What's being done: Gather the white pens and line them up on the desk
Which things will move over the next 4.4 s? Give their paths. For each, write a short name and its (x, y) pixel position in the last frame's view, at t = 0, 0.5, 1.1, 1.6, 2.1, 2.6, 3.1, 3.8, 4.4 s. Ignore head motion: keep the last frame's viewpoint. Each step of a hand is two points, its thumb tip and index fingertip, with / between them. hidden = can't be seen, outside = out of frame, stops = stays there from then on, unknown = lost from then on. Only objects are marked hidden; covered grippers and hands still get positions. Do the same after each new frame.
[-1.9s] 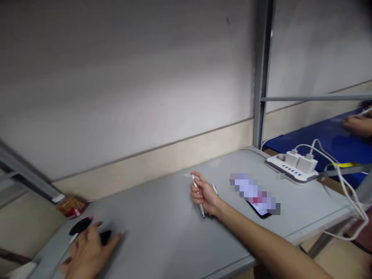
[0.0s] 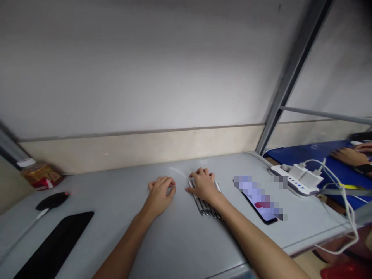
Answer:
bunch of white pens: (208, 201) (209, 200) (205, 201) (209, 202) (212, 208) (207, 202) (197, 190) (183, 186) (170, 182)
white pen with grey grip: hidden hidden hidden hidden hidden hidden (210, 214) (210, 214) (185, 187)
left hand: (173, 187)/(175, 188) (178, 190)/(179, 190) (180, 192)/(182, 194) (178, 191)/(180, 194) (178, 191)/(180, 194) (184, 193)/(186, 195) (201, 197)/(194, 177) unknown
right hand: (186, 190)/(191, 178) (187, 193)/(194, 179) (193, 188)/(196, 183) (200, 185)/(196, 182) (205, 189)/(198, 176) (198, 186)/(193, 176) (192, 178)/(193, 164) (184, 211)/(192, 182) (187, 185)/(186, 189)

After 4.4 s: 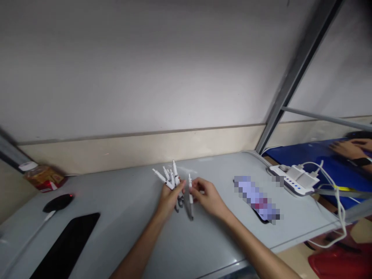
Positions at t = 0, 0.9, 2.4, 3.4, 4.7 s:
bunch of white pens: (173, 184) (181, 185) (184, 189) (171, 200) (170, 198)
white pen with grey grip: hidden hidden hidden (190, 201) (188, 180)
right hand: (190, 188)/(189, 192) (170, 199)/(180, 166) (187, 184)/(180, 177) (187, 183)/(188, 178) (200, 172)/(202, 169)

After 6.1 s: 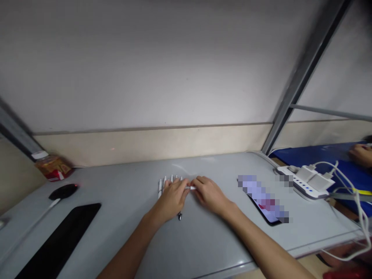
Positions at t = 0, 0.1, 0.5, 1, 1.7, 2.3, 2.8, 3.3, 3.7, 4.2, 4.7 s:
white pen with grey grip: (189, 188) (190, 188) (190, 186) (191, 185) (195, 175) (190, 185) (190, 186) (190, 186) (189, 187) (194, 179) (218, 188)
left hand: (188, 189)/(189, 190) (187, 189)/(189, 193) (188, 187)/(190, 190) (188, 185)/(191, 189) (185, 181)/(190, 178) (190, 187)/(190, 191) (189, 187)/(191, 189) (190, 187)/(191, 186) (187, 189)/(189, 192) (188, 185)/(189, 185) (185, 191)/(188, 182)
right hand: (195, 189)/(192, 187) (196, 190)/(193, 187) (193, 188)/(191, 187) (198, 185)/(193, 184) (202, 175)/(197, 173) (194, 187)/(192, 185) (196, 187)/(193, 186) (195, 187)/(192, 187) (194, 189)/(193, 189) (203, 173)/(204, 174) (218, 162)/(216, 162)

